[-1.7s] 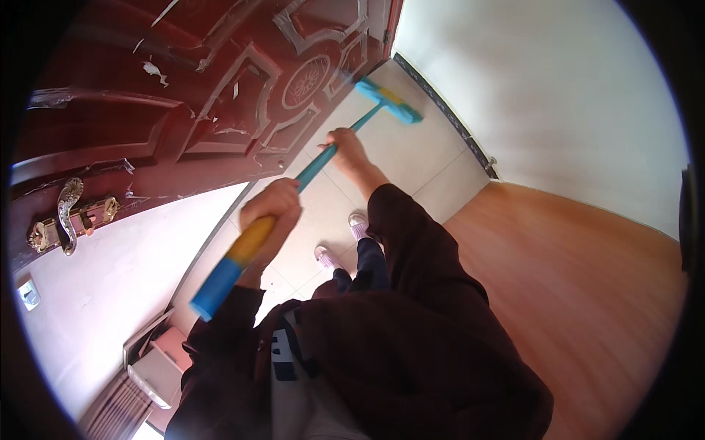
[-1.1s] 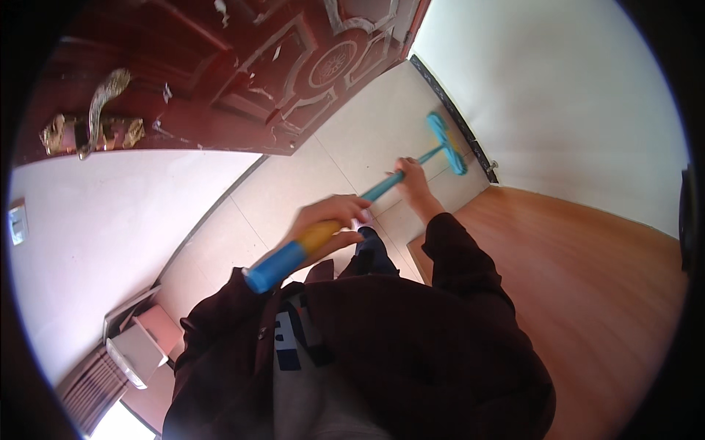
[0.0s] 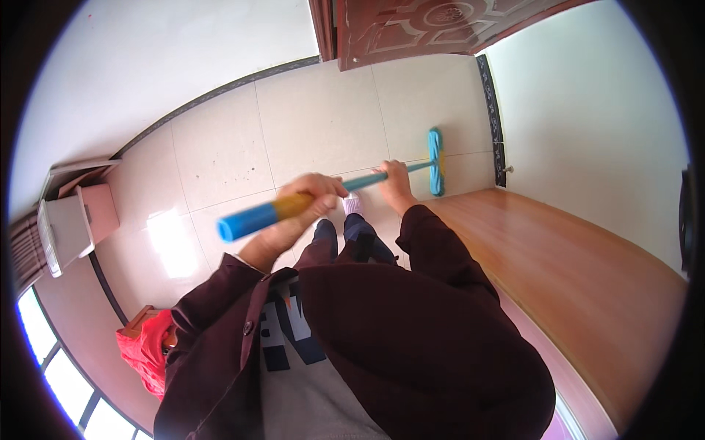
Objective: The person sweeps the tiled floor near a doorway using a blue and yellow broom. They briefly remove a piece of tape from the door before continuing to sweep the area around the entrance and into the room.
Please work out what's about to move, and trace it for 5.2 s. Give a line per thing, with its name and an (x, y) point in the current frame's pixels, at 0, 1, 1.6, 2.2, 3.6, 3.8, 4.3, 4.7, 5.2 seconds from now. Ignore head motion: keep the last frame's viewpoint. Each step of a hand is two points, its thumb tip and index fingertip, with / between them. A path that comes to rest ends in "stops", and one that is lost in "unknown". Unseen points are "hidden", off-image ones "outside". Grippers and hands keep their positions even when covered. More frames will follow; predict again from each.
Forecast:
blue and yellow broom: (369, 180) (330, 135) (243, 124) (296, 8) (377, 47) (471, 84) (555, 114) (563, 120) (545, 75)
dark red wooden door: (430, 24) (430, 24) (430, 24) outside (546, 35) (567, 80) (589, 133) (590, 129) (590, 108)
left hand: (328, 195)/(320, 203) (285, 178)/(282, 178) (195, 136)/(184, 160) outside (436, 60)/(428, 42) (512, 115)/(506, 98) (568, 138)/(561, 127) (572, 141)/(566, 131) (557, 91)/(550, 86)
right hand: (368, 169)/(378, 173) (345, 123)/(348, 125) (265, 124)/(263, 106) outside (457, 89)/(488, 106) (504, 132)/(523, 154) (575, 189)/(575, 210) (573, 162)/(578, 178) (464, 104)/(485, 90)

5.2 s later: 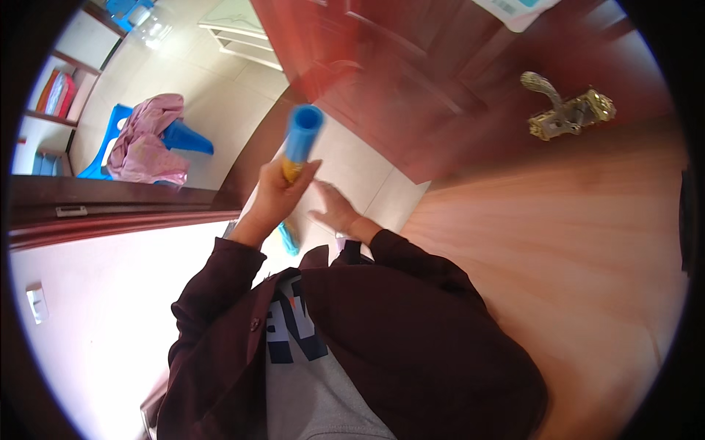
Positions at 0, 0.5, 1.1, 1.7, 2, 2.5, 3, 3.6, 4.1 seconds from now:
blue and yellow broom: (290, 176) (275, 218) (229, 269) (188, 184) (196, 143) (167, 177) (178, 181) (210, 258) (220, 352)
left hand: (315, 167)/(306, 171) (247, 261)/(239, 255) (214, 325)/(204, 327) (146, 194)/(143, 199) (181, 158)/(173, 158) (130, 169)/(121, 174) (156, 185)/(150, 190) (197, 285)/(193, 295) (202, 402)/(200, 404)
right hand: (310, 210)/(314, 176) (281, 205)/(286, 201) (241, 252)/(252, 245) (212, 191)/(220, 187) (211, 142)/(216, 138) (194, 190)/(197, 187) (197, 183)/(199, 178) (229, 247)/(227, 242) (241, 324)/(242, 320)

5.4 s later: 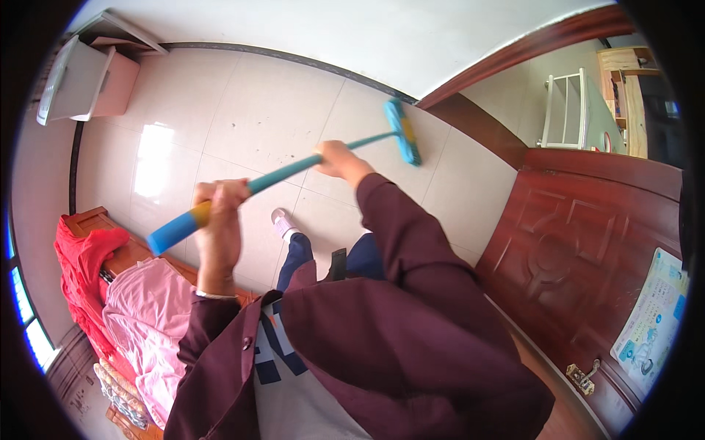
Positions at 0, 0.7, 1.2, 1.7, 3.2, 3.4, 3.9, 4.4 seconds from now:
blue and yellow broom: (297, 167) (281, 218) (161, 190) (165, 190) (191, 137) (187, 133) (180, 141) (176, 142)
left hand: (224, 186)/(221, 201) (222, 206)/(214, 220) (66, 219)/(77, 239) (94, 211)/(93, 227) (121, 152)/(129, 174) (122, 155)/(129, 172) (116, 173)/(124, 189) (112, 180)/(127, 192)
right hand: (313, 163)/(317, 160) (301, 215)/(306, 212) (193, 176)/(198, 175) (194, 168)/(202, 169) (230, 133)/(225, 132) (223, 123)/(217, 124) (218, 134)/(213, 135) (213, 132)/(209, 134)

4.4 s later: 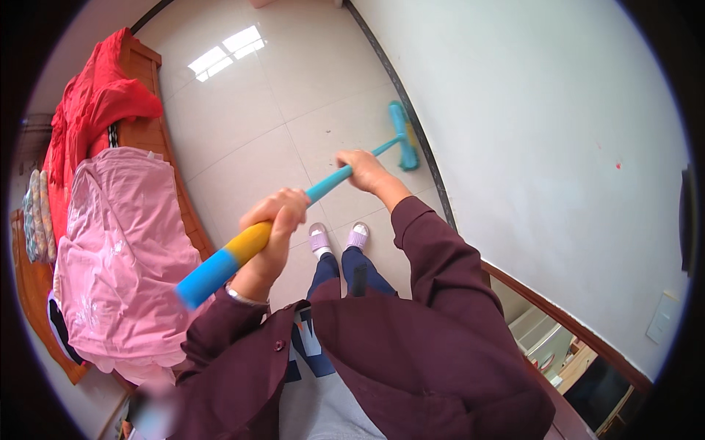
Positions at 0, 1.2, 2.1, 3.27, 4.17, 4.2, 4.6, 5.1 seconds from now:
blue and yellow broom: (333, 180) (334, 60) (317, 104) (265, 51) (226, 11) (227, 13) (214, 34) (201, 44)
left hand: (285, 207)/(286, 229) (344, 58)/(345, 67) (293, 103)/(298, 116) (260, 50)/(250, 56) outside outside outside/(203, 0) (214, 21)/(206, 25)
right hand: (344, 170)/(340, 169) (324, 64)/(328, 64) (318, 108)/(323, 109) (271, 62)/(277, 58) (236, 40)/(239, 34) (234, 38)/(233, 31) (223, 64)/(229, 60) (204, 66)/(201, 58)

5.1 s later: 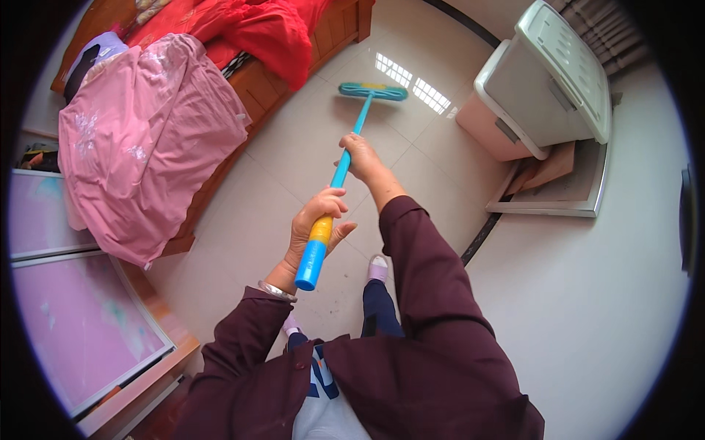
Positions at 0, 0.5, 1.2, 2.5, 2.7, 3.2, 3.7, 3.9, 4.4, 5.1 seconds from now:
blue and yellow broom: (343, 169) (333, 248) (396, 245) (378, 222) (391, 214) (393, 104) (421, 53) (394, 52) (360, 49) (311, 174)
left hand: (348, 222)/(336, 219) (330, 357)/(306, 339) (402, 318)/(381, 306) (401, 273)/(389, 280) (437, 267)/(422, 269) (411, 51)/(395, 50) (427, 36)/(420, 33) (395, 2)/(391, 10) outside/(356, 6) (275, 184)/(290, 193)
right hand: (335, 160)/(342, 150) (328, 224)/(346, 225) (392, 230)/(396, 229) (358, 210)/(371, 209) (361, 215)/(374, 209) (383, 134)/(393, 132) (419, 69)/(421, 65) (395, 85)/(398, 82) (362, 81)/(363, 79) (321, 177)/(323, 173)

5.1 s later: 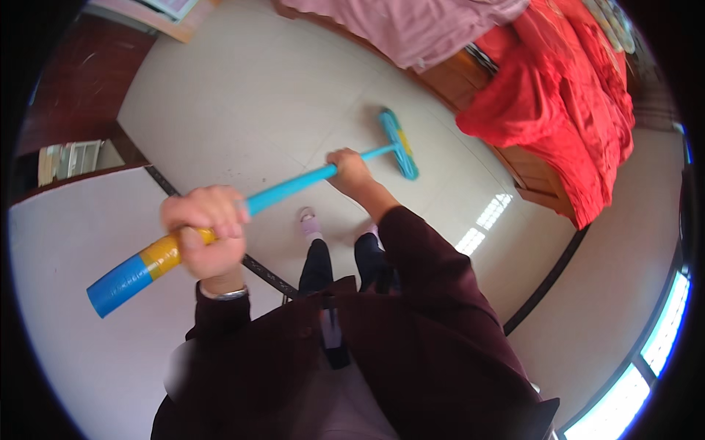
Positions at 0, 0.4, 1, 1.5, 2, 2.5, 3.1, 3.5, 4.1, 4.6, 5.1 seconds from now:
blue and yellow broom: (303, 181) (337, 200) (238, 246) (184, 242) (181, 235) (187, 205) (149, 200) (190, 159) (145, 212) (153, 249) (150, 222)
left hand: (208, 219)/(214, 225) (279, 206)/(278, 211) (160, 268)/(171, 276) (118, 259)/(130, 275) (132, 238)/(140, 253) (139, 231)/(145, 236) (95, 221)/(105, 228) (146, 190)/(151, 195) (119, 240)/(121, 240) (124, 271)/(129, 271) (136, 242)/(136, 240)
right hand: (330, 169)/(335, 170) (358, 197)/(364, 195) (277, 229)/(283, 224) (213, 224)/(219, 223) (206, 223)/(210, 223) (222, 190)/(223, 182) (187, 191)/(188, 188) (219, 151)/(221, 141) (168, 199)/(163, 193) (174, 243)/(175, 238) (164, 221)/(163, 213)

